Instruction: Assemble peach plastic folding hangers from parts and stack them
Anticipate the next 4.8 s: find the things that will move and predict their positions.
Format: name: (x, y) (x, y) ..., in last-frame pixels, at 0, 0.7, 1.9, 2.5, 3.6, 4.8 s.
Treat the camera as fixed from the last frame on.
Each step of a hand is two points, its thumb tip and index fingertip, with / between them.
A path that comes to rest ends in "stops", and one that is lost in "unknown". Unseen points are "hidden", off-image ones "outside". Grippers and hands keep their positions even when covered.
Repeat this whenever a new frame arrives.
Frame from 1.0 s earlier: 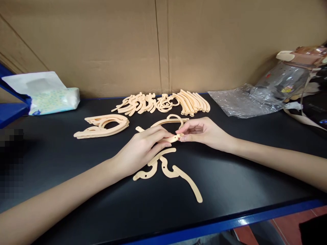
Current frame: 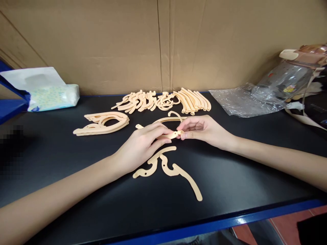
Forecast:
peach plastic hanger hook: (179, 116) (181, 116) (156, 101) (164, 109) (171, 112) (171, 113)
peach curved hanger arm: (157, 135) (158, 137) (141, 130) (142, 129) (147, 142) (149, 141)
peach curved hanger arm: (167, 119) (167, 119) (181, 127) (184, 124) (182, 132) (182, 133)
left hand: (168, 139)/(173, 137) (171, 144)/(172, 140) (153, 124)/(153, 116) (155, 123)/(155, 129) (165, 133)/(167, 134) (166, 138)/(165, 138)
right hand: (181, 139)/(178, 132) (178, 142)/(174, 129) (182, 132)/(181, 120) (186, 128)/(183, 129) (182, 134)/(180, 132) (182, 135)/(183, 134)

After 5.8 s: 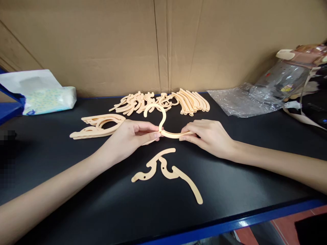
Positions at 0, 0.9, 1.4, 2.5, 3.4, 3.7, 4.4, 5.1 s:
peach plastic hanger hook: (163, 112) (174, 97) (183, 107) (177, 126) (180, 127) stops
peach curved hanger arm: (146, 135) (157, 127) (166, 140) (171, 139) (173, 136) stops
peach curved hanger arm: (180, 135) (187, 121) (203, 129) (201, 137) (205, 139) stops
peach notched hanger end piece: (152, 162) (152, 162) (152, 162) (152, 162) (149, 153) (151, 145) (144, 138) (145, 132)
left hand: (163, 135)/(163, 133) (159, 132)/(162, 126) (164, 143)/(173, 137) (160, 138)/(168, 136) (163, 151)/(171, 148) (164, 145)/(169, 145) (156, 141)/(156, 142) (148, 121)/(155, 112)
right hand: (181, 137)/(183, 136) (186, 124)/(187, 117) (187, 129)/(187, 116) (180, 144)/(184, 138) (181, 145)/(186, 142) (181, 144)/(185, 142) stops

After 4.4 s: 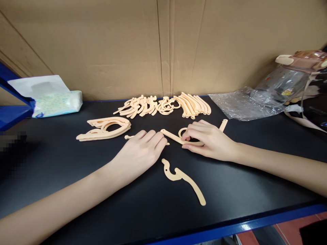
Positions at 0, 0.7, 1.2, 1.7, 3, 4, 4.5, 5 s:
peach plastic hanger hook: (182, 129) (183, 129) (181, 129) (181, 129) (186, 133) (200, 118) (202, 117) (199, 120)
peach curved hanger arm: (176, 138) (176, 138) (175, 137) (175, 138) (180, 145) stops
peach curved hanger arm: (207, 142) (209, 141) (208, 141) (210, 140) (219, 128) (223, 136) stops
peach notched hanger end piece: (148, 140) (149, 134) (148, 132) (161, 132) (151, 128) (154, 144) (154, 146) (155, 148)
left hand: (160, 143)/(159, 145) (152, 124)/(159, 115) (143, 146)/(163, 113) (157, 139)/(165, 115) (152, 132)/(157, 130) (167, 148)/(153, 149) (167, 150)/(154, 152) (165, 150)/(156, 153)
right hand: (183, 146)/(187, 144) (184, 146)/(186, 144) (184, 149)/(180, 144) (184, 149)/(180, 144) (187, 151)/(193, 150) (187, 153)/(187, 149) stops

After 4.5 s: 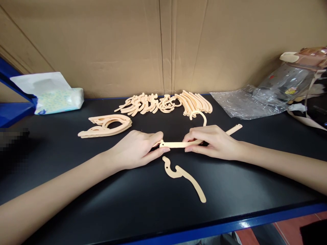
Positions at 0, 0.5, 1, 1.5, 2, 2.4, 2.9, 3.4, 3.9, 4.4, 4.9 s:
peach plastic hanger hook: (203, 115) (200, 118) (202, 118) (204, 118) (203, 117) (196, 117) (190, 116) (190, 117) (184, 127) (172, 128) (167, 125)
peach curved hanger arm: (179, 145) (179, 145) (179, 140) (182, 135) (182, 143) (180, 143) (175, 144) (176, 141) (171, 142) (161, 138) (152, 132)
peach curved hanger arm: (225, 135) (224, 134) (224, 135) (227, 131) (222, 126) (216, 123) (209, 128) (208, 128) (202, 139) (188, 143) (181, 143)
peach notched hanger end piece: (155, 144) (156, 145) (154, 140) (154, 128) (159, 129) (162, 131) (170, 135) (168, 136) (164, 131) (157, 123) (154, 121)
left hand: (167, 148)/(154, 149) (166, 148)/(156, 150) (163, 141)/(163, 139) (159, 130)/(157, 125) (170, 148)/(166, 131) (166, 147)/(167, 135) (162, 147)/(173, 141) (157, 142)/(172, 140) (157, 129)/(162, 125) (163, 136)/(167, 129) (156, 129)/(157, 125)
right hand: (187, 149)/(186, 147) (187, 149)/(185, 147) (186, 145)/(186, 144) (187, 139)/(190, 139) (184, 147)/(195, 144) (183, 147)/(194, 142) (187, 132)/(191, 135) (192, 125)/(193, 134) (187, 137)/(191, 143) (188, 154)/(180, 150) (187, 149)/(187, 147)

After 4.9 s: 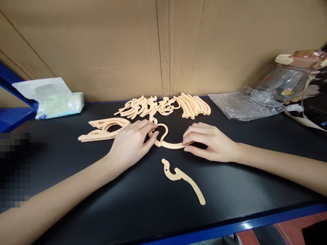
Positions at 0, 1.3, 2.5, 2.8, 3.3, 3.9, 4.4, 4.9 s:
peach plastic hanger hook: (166, 128) (158, 138) (161, 133) (162, 134) (163, 135) stops
peach curved hanger arm: (151, 135) (150, 129) (148, 130) (149, 126) (148, 126) (148, 125) stops
peach curved hanger arm: (180, 146) (163, 151) (164, 152) stops
peach notched hanger end piece: (183, 176) (196, 159) (198, 143) (199, 144) (199, 145) (200, 146) (199, 146) (198, 148)
left hand: (155, 132)/(156, 128) (151, 132)/(163, 133) (172, 156)/(173, 153) (173, 156)/(174, 154) (173, 156)/(173, 155) stops
right hand: (186, 151)/(186, 149) (193, 158)/(187, 162) (186, 151)/(189, 151) (186, 153)/(191, 153) (185, 148)/(192, 152) (187, 149)/(194, 153) (186, 153)/(193, 155) (186, 160)/(193, 157)

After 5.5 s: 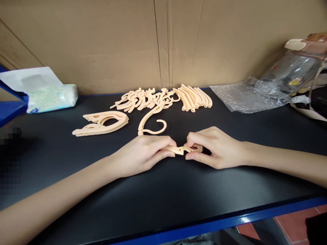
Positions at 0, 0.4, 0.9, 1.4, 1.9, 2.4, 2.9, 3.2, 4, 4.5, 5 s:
peach plastic hanger hook: (164, 128) (165, 128) (165, 128) (164, 126) (165, 128) (158, 125) (158, 127) (158, 126) (155, 125) (156, 126) (162, 131)
peach curved hanger arm: (147, 116) (147, 116) (147, 117) (144, 114) (147, 113) (145, 120) (145, 121) (145, 121) hidden hidden (145, 142)
peach curved hanger arm: (165, 148) (165, 149) (165, 150) (166, 150) (163, 151) (162, 153) (165, 150) (167, 154) (167, 155) (170, 162) (171, 158)
peach notched hanger end piece: (155, 111) (155, 111) (155, 110) (154, 109) (156, 110) (154, 117) (153, 119) (152, 119) hidden hidden hidden
peach notched hanger end piece: (199, 148) (199, 149) (199, 152) (199, 152) (200, 154) (198, 152) (197, 143) (195, 151) (193, 137) (177, 146) (174, 155)
left hand: (172, 152)/(173, 153) (172, 154)/(173, 153) (172, 155)/(173, 155) (172, 155)/(173, 151) (165, 136)/(167, 127) (162, 130)/(154, 114) (162, 131)/(156, 117) (161, 130)/(155, 117) (159, 129)/(157, 119) (159, 127)/(158, 122) (153, 123)/(159, 123)
right hand: (186, 158)/(194, 154) (186, 158)/(195, 154) (186, 159)/(194, 157) (185, 158)/(191, 153) (183, 164)/(190, 157) (184, 159)/(189, 156) (188, 146)/(187, 148) (183, 156)/(191, 152) (196, 153)/(191, 148) (187, 165)/(189, 163) (195, 162)/(181, 167)

